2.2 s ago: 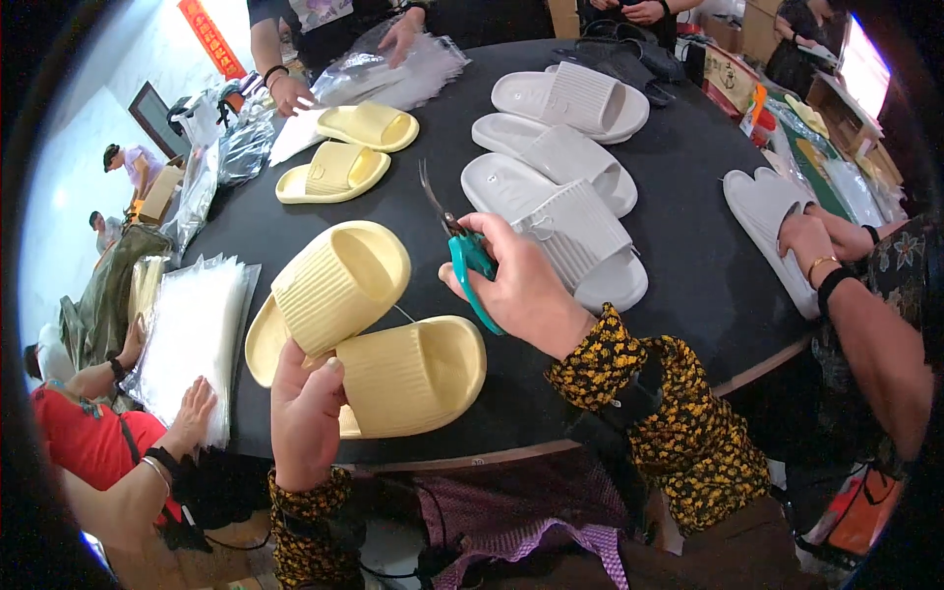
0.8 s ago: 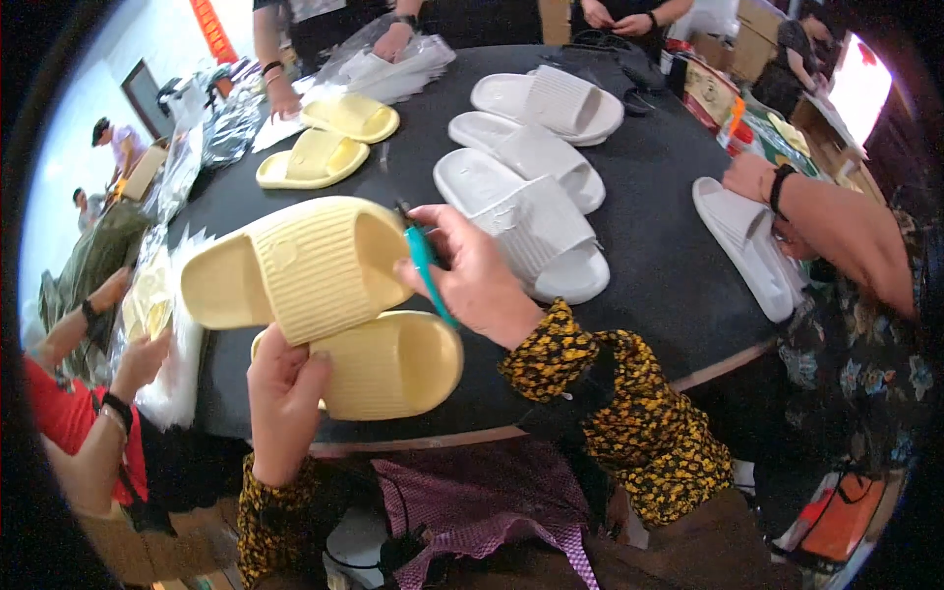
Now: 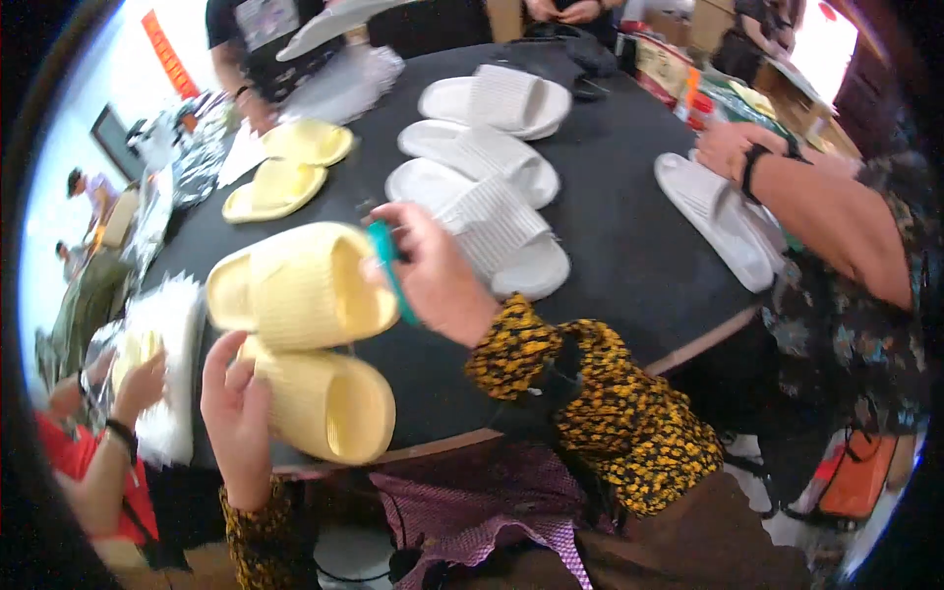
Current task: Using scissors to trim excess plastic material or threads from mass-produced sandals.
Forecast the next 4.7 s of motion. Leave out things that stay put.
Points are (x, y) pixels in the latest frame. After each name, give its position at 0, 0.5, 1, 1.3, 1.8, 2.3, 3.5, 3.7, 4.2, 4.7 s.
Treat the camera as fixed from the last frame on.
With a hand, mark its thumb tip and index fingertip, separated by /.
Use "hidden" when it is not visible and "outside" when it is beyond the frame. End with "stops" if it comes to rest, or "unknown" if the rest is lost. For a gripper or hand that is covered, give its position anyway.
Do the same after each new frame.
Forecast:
teal-handled scissors: (385, 254) (393, 249) (383, 249) (434, 209) (518, 186) (437, 246) (402, 279) (399, 285) (406, 293) (412, 298)
yellow slide sandal: (302, 285) (303, 300) (309, 305) (236, 193) (515, 109) (489, 113) stops
yellow slide sandal: (317, 398) (270, 387) (331, 387) (283, 290) (485, 164) (507, 182) stops
yellow slide sandal: (274, 192) (274, 192) (274, 192) (274, 192) (274, 192) (274, 192) (254, 203) (251, 207) (284, 190) (289, 186)
left hand: (259, 380)/(243, 336) (214, 372)/(201, 343) (298, 353)/(310, 331) (230, 263)/(235, 238) (465, 108)/(461, 89) (308, 191)/(297, 180) (305, 199)/(283, 184) (303, 199)/(281, 183) (306, 198)/(286, 188) (313, 189)/(299, 185)
right hand: (364, 265)/(372, 218) (369, 268)/(377, 226) (367, 269)/(382, 222) (388, 231)/(422, 166) (482, 189)/(499, 147) (413, 271)/(420, 214) (381, 302)/(390, 253) (380, 306)/(387, 257) (382, 315)/(389, 267) (390, 319)/(398, 272)

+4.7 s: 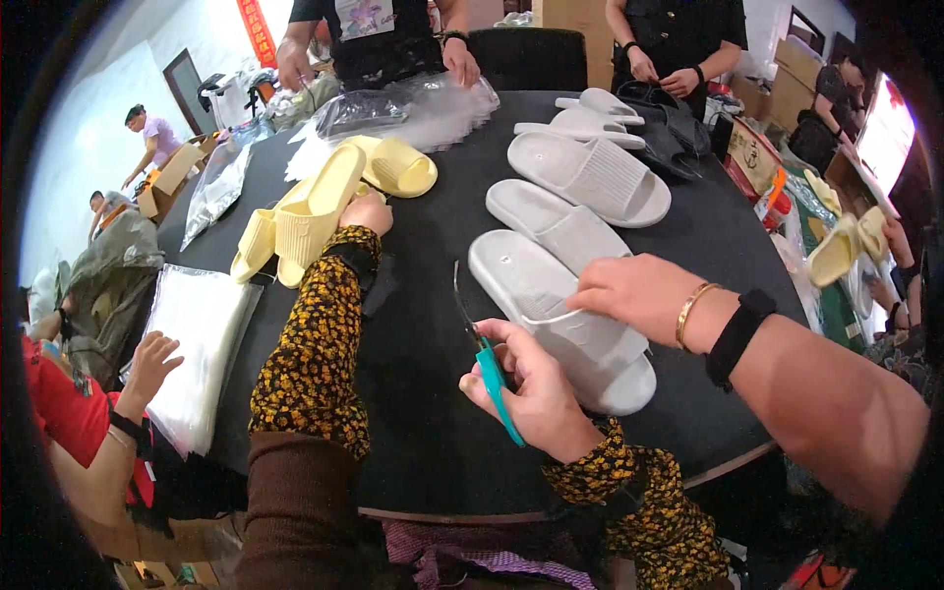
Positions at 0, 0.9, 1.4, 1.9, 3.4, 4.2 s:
teal-handled scissors: (487, 364) (539, 319) (492, 538) (483, 543) (470, 546) (537, 513)
yellow slide sandal: (361, 195) (430, 330) (416, 381) stops
yellow slide sandal: (391, 165) (507, 359) (504, 408) stops
thin white string: hidden (464, 425) (410, 493) (414, 503) hidden hidden
left hand: (387, 206)/(373, 198) (455, 451)/(449, 448) (397, 511)/(402, 518) (401, 519)/(408, 525) (339, 528)/(334, 526) (302, 485)/(301, 474)
right hand: (461, 381)/(476, 332) (517, 328)/(514, 281) (482, 562)/(464, 519) (467, 564)/(455, 523) (464, 564)/(455, 531) (514, 537)/(510, 492)

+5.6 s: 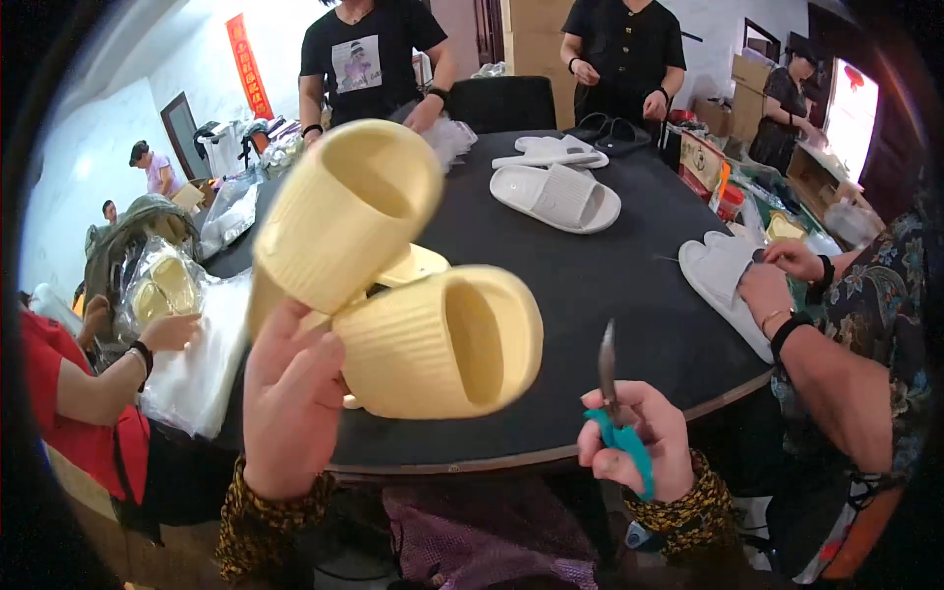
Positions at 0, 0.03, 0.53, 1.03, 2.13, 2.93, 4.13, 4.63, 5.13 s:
teal-handled scissors: (617, 428) (603, 431) (508, 426) (506, 416) (509, 383) (508, 388) (546, 264) (604, 248) (625, 248)
yellow slide sandal: (339, 229) (313, 233) (266, 302) (270, 315) (384, 338) (400, 353) (432, 352) (475, 348) (525, 347)
yellow slide sandal: (428, 342) (419, 338) (399, 354) (404, 360) (459, 438) (458, 456) (454, 502) (404, 489) (398, 446)
left hand: (343, 339)/(342, 287) (322, 343)/(316, 278) (309, 397)/(286, 331) (337, 401)/(301, 336) (385, 421)/(399, 401) (401, 431)/(415, 407) (438, 488)/(428, 420) (385, 507)/(406, 484) (387, 485)/(408, 458)
right hand: (589, 457)/(590, 390) (580, 463)/(581, 392) (491, 450)/(491, 386) (494, 438)/(498, 386) (518, 404)/(510, 354) (507, 409)/(502, 358) (518, 285)/(526, 245) (575, 258)/(577, 224) (603, 262)/(604, 236)

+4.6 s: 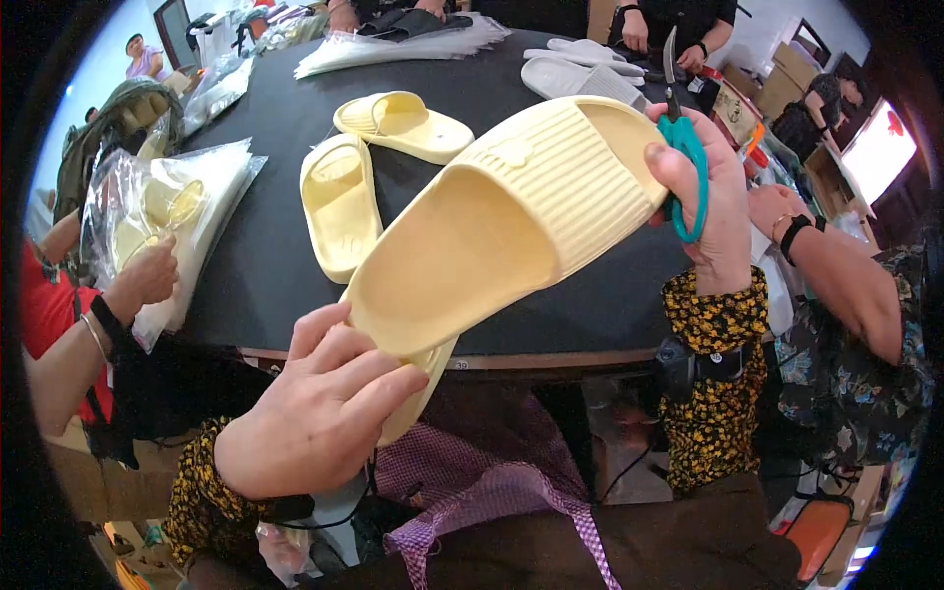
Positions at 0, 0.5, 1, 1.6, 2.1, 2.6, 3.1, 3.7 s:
teal-handled scissors: (680, 143) (683, 156) (642, 153) (580, 184) (574, 184) (563, 139) (577, 141) (463, 269)
yellow slide sandal: (509, 221) (553, 234) (523, 242) (487, 267) (495, 242) (644, 200) (718, 172) (763, 210)
yellow slide sandal: (413, 386) (404, 331) (408, 347) (408, 350) (459, 329) (540, 233) (543, 212) (786, 135)
left hand: (386, 410)/(419, 379) (383, 381)/(417, 346) (390, 424)/(356, 313) (385, 426)/(352, 320) (390, 416)/(364, 311) (436, 266)/(431, 184) (507, 170)/(526, 148) unknown
right hand: (653, 142)/(649, 113) (661, 162)/(660, 140) (622, 162)/(620, 139) (564, 196)/(561, 180) (571, 188)/(575, 171) (585, 155)/(589, 129) (591, 163)/(600, 134) (488, 286)/(485, 238)

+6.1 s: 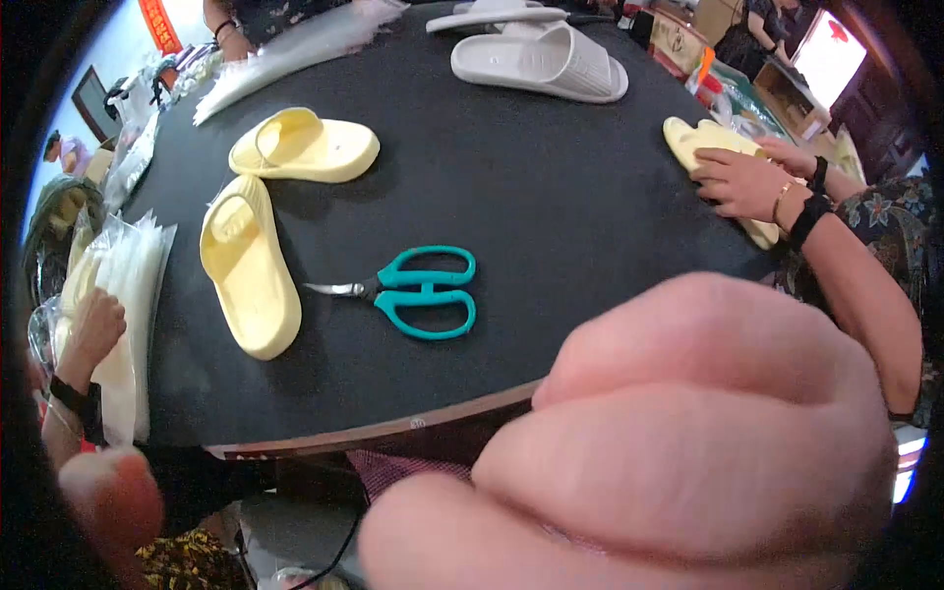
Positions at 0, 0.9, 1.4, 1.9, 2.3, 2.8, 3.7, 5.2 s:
black and red flip-top bottle: hidden hidden hidden hidden outside outside outside (332, 384)
left hand: (145, 362)/(150, 365) (117, 370)/(123, 370) (97, 371)/(101, 371) (130, 539)/(98, 487) (200, 578)/(181, 560) outside outside (489, 547)/(432, 420)
right hand: (697, 102)/(678, 111) (783, 65)/(752, 67) (686, 563)/(701, 512) (742, 463)/(715, 417) (547, 407)/(522, 342) (471, 379)/(470, 365) (498, 400)/(494, 394) outside/(254, 304)

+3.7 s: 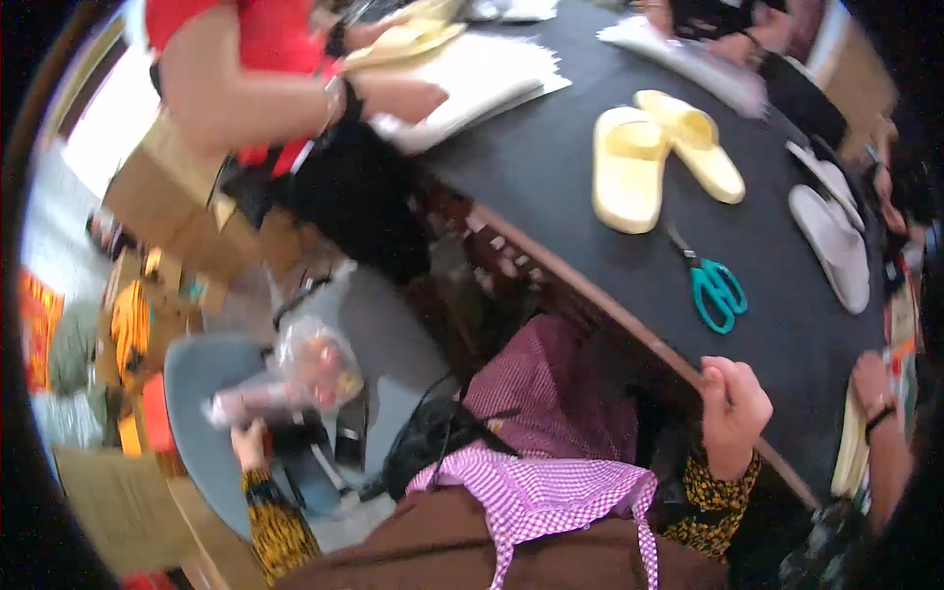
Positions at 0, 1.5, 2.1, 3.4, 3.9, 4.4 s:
black and red flip-top bottle: (288, 438) (665, 270) (688, 276) (642, 390) (598, 435) (461, 395)
left hand: (256, 414)/(246, 408) (672, 426)/(717, 332) (679, 388)/(703, 296) (633, 459)/(675, 377) (643, 431)/(688, 354) (651, 388)/(696, 307)
right hand: (713, 368)/(714, 364) (741, 395)/(813, 231) (777, 350)/(853, 185) (684, 501)/(841, 331) (796, 524)/(820, 304) unknown

